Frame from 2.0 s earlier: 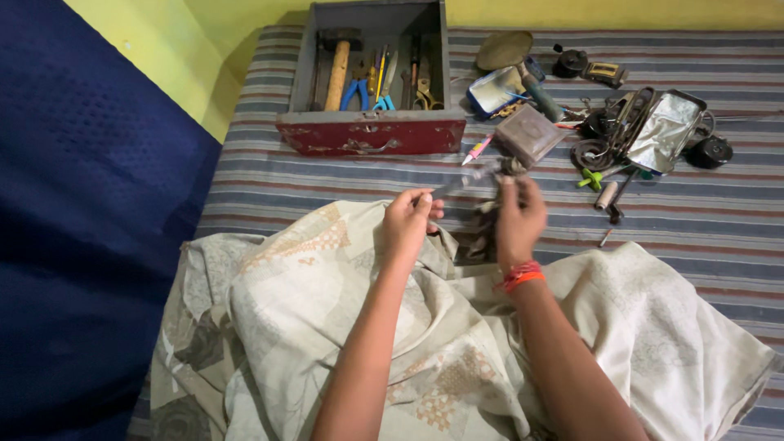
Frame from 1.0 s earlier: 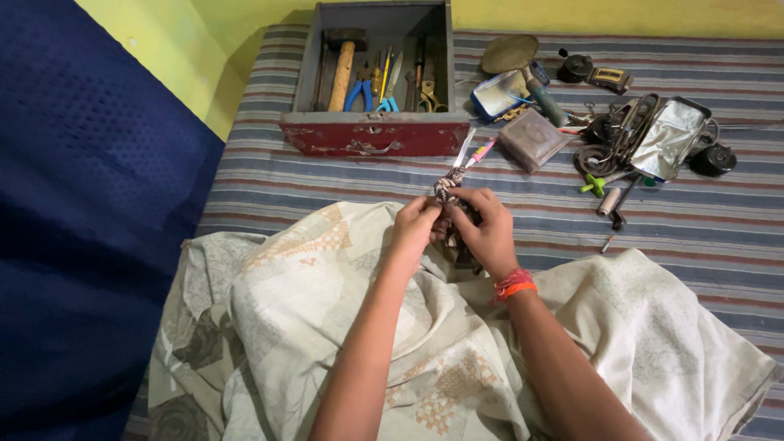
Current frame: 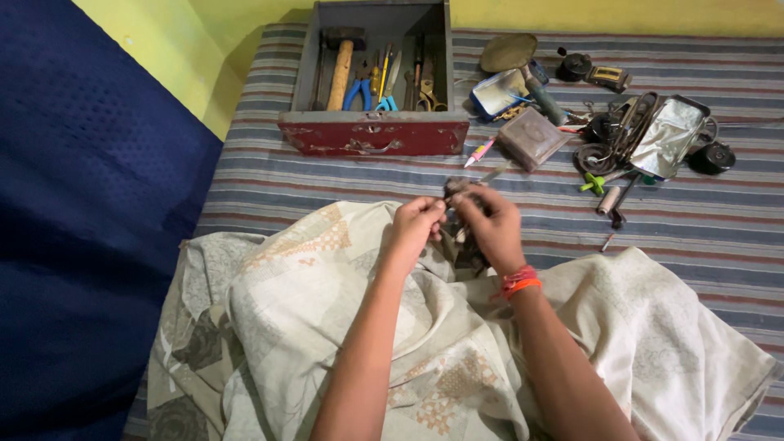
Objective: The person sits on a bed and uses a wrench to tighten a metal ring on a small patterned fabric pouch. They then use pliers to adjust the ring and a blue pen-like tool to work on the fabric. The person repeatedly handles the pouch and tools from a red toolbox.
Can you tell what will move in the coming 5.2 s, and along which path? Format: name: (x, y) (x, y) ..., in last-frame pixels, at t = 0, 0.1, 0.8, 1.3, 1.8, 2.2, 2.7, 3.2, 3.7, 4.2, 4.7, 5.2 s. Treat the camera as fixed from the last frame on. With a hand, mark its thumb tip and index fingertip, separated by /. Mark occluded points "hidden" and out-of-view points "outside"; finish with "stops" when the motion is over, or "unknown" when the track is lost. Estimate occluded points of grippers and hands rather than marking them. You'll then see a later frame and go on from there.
small knife with dark handle: (478, 184) (475, 195) (472, 194) (469, 193) (481, 200) (468, 183) (485, 202) (477, 201) (458, 187) (458, 189) (478, 200) (478, 203)
dark patterned cloth: (463, 227) (481, 222) (461, 232) (467, 232) (489, 223) (495, 220) (508, 226) (500, 227) (492, 221) (499, 216) (511, 218) (493, 223)
left hand: (442, 206)/(448, 208) (446, 208)/(452, 209) (440, 209)/(446, 207) (439, 209)/(444, 207) (447, 212)/(453, 207) (429, 201)/(434, 200) (446, 208)/(454, 206) (444, 204)/(452, 200) (436, 202)/(443, 197) (443, 208)/(446, 201) (453, 213)/(458, 206) (453, 213)/(462, 209)
right hand: (462, 203)/(465, 193) (484, 190)/(483, 183) (462, 204)/(463, 197) (469, 198)/(470, 195) (511, 183)/(515, 175) (518, 180)/(513, 172) (536, 181)/(536, 175) (517, 186)/(515, 183) (503, 184)/(505, 172) (508, 183)/(514, 169) (526, 172)/(527, 161) (507, 176)/(508, 166)

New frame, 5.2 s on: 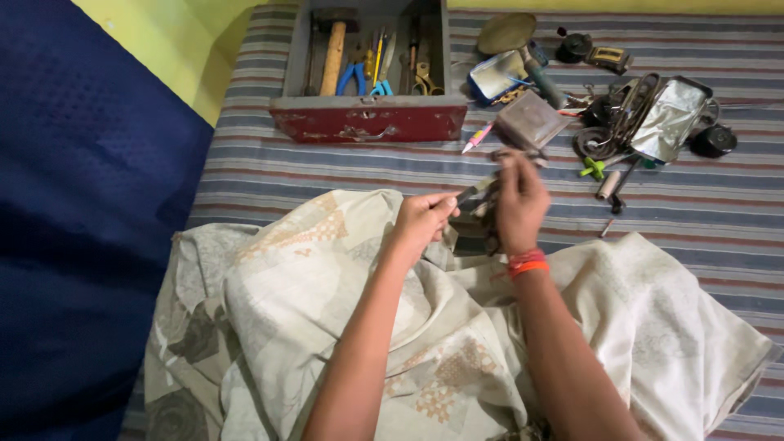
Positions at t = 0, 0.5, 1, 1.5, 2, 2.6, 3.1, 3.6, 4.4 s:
small knife with dark handle: (477, 189) (472, 186) (473, 186) (468, 187) (465, 185) (461, 171) (470, 188) (469, 180) (475, 184)
dark patterned cloth: (492, 208) (483, 211) (489, 209) (464, 226) (458, 224) (456, 217) (483, 212) (460, 221) (463, 230)
left hand: (452, 200)/(461, 196) (449, 200)/(457, 197) (450, 199)/(458, 194) (447, 200)/(450, 193) (440, 198)/(446, 188) (439, 187)/(448, 184) (452, 200)/(460, 194) (446, 196)/(452, 192) (444, 206)/(442, 196)
right hand: (506, 160)/(506, 150) (496, 165)/(497, 156) (505, 165)/(500, 159) (467, 184)/(463, 177) (460, 189)/(455, 177) (450, 185)/(446, 171) (485, 168)/(478, 163) (458, 190)/(448, 185) (451, 189)/(443, 188)

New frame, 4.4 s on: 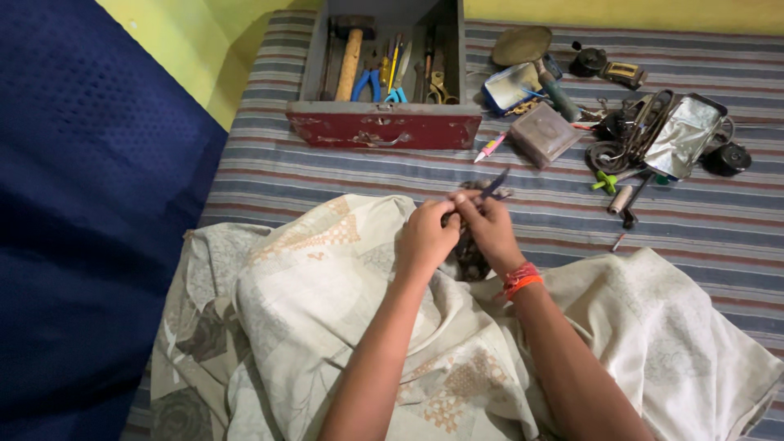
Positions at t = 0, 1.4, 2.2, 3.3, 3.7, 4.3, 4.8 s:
small knife with dark handle: (484, 194) (459, 216) (455, 210) (460, 207) (471, 178) (400, 72) (401, 74)
dark patterned cloth: (470, 239) (501, 206) (480, 209) (495, 195) (516, 208) (481, 207) (483, 215)
left hand: (452, 215)/(450, 205) (444, 217)/(437, 225) (445, 211)/(447, 209) (451, 211)/(457, 208) (448, 197)/(455, 200) (399, 97)/(402, 99) (392, 83)/(391, 82)
right hand: (459, 198)/(451, 197) (500, 209)/(508, 183) (479, 206)/(487, 200) (502, 200)/(502, 187) (518, 205)/(521, 192) (481, 183)/(498, 198) (482, 185)/(490, 204)

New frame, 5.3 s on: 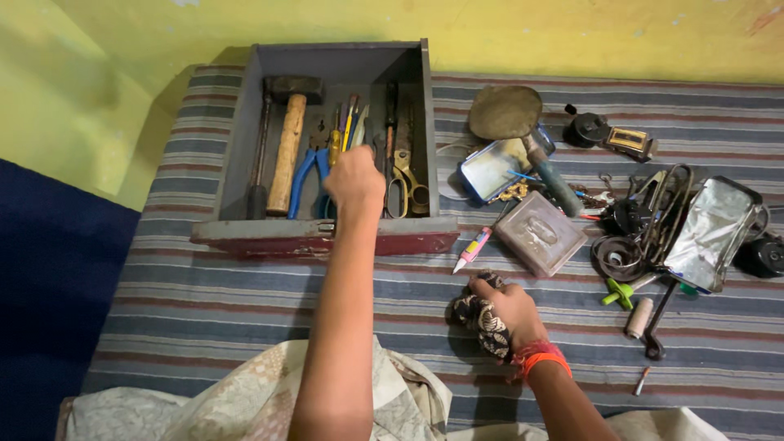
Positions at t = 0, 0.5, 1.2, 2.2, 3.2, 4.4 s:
small knife with dark handle: (372, 145) (379, 148) hidden (380, 170) stops
dark patterned cloth: (483, 318) (484, 318) (479, 321) (651, 315) (657, 302) (698, 337)
bunch of long metal wire loops: (668, 211) (668, 211) (668, 211) (668, 211) (695, 223) (605, 250)
left hand: (366, 169)/(368, 164) (368, 177)/(364, 168) (379, 148)/(369, 147) (600, 256)/(600, 242) (649, 267)/(671, 253) (619, 302)/(605, 295)
right hand: (475, 282)/(493, 298) (478, 283)/(489, 302) (475, 283)/(486, 299) (667, 279)/(664, 281) (694, 268)/(683, 268) (735, 285)/(692, 292)

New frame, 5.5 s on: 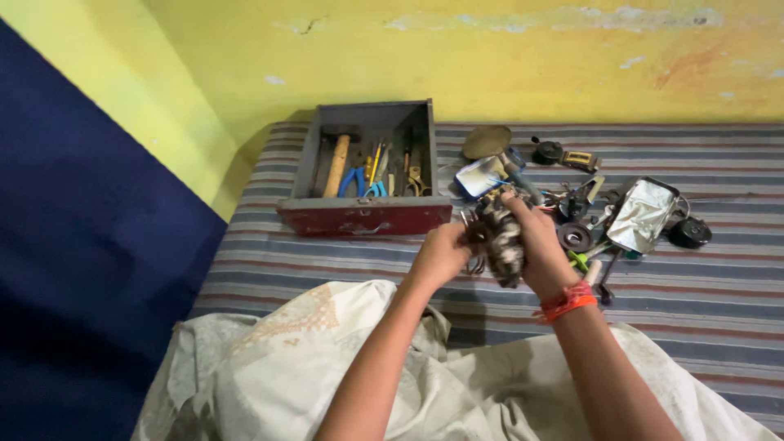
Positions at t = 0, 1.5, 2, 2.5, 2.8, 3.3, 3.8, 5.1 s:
dark patterned cloth: (502, 235) (447, 257) (438, 273) (450, 266) (448, 276) (442, 269) (427, 280) (438, 284)
bunch of long metal wire loops: (475, 235) (416, 250) (412, 261) (415, 252) (415, 260) (410, 262) (411, 265) (408, 270)
left hand: (471, 247)/(475, 235) (417, 266)/(416, 260) (417, 274)/(412, 271) (418, 270)/(418, 263) (420, 271)/(420, 264) (399, 275)/(399, 240) (404, 263)/(396, 244) (414, 282)/(409, 258)
right hand: (507, 195)/(494, 200) (445, 255)/(440, 253) (438, 269)/(439, 255) (443, 268)/(444, 257) (450, 273)/(450, 257) (435, 279)/(438, 275) (431, 278)/(451, 242) (443, 270)/(447, 258)

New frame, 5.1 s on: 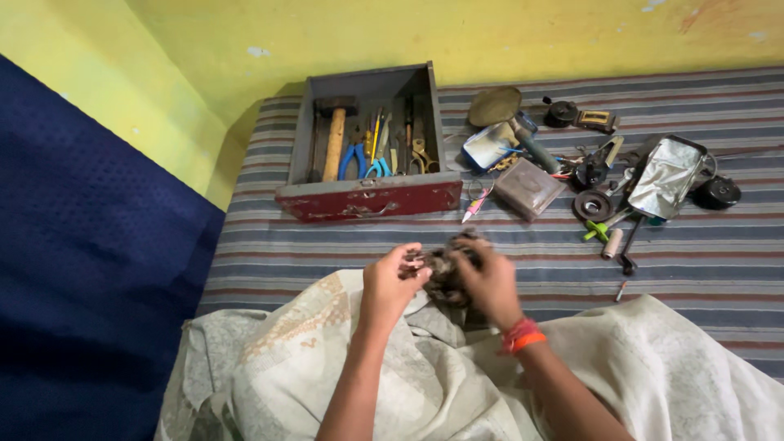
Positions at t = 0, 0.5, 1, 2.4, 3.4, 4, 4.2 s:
dark patterned cloth: (453, 272) (452, 274) (455, 267) (448, 276) (473, 260) (478, 268) (468, 271)
bunch of long metal wire loops: (421, 261) (426, 265) (425, 257) (428, 273) (433, 275) (447, 253) (464, 243)
left hand: (428, 273)/(422, 247) (431, 275)/(426, 248) (430, 265)/(416, 240) (421, 295)/(412, 281) (420, 289)/(425, 264) (439, 281)/(420, 263) (452, 289)/(428, 266)
right hand: (458, 257)/(462, 244) (456, 260)/(462, 245) (468, 250)/(473, 241) (442, 281)/(450, 254) (475, 244)/(482, 223) (493, 232)/(490, 238) (486, 232)/(471, 238)

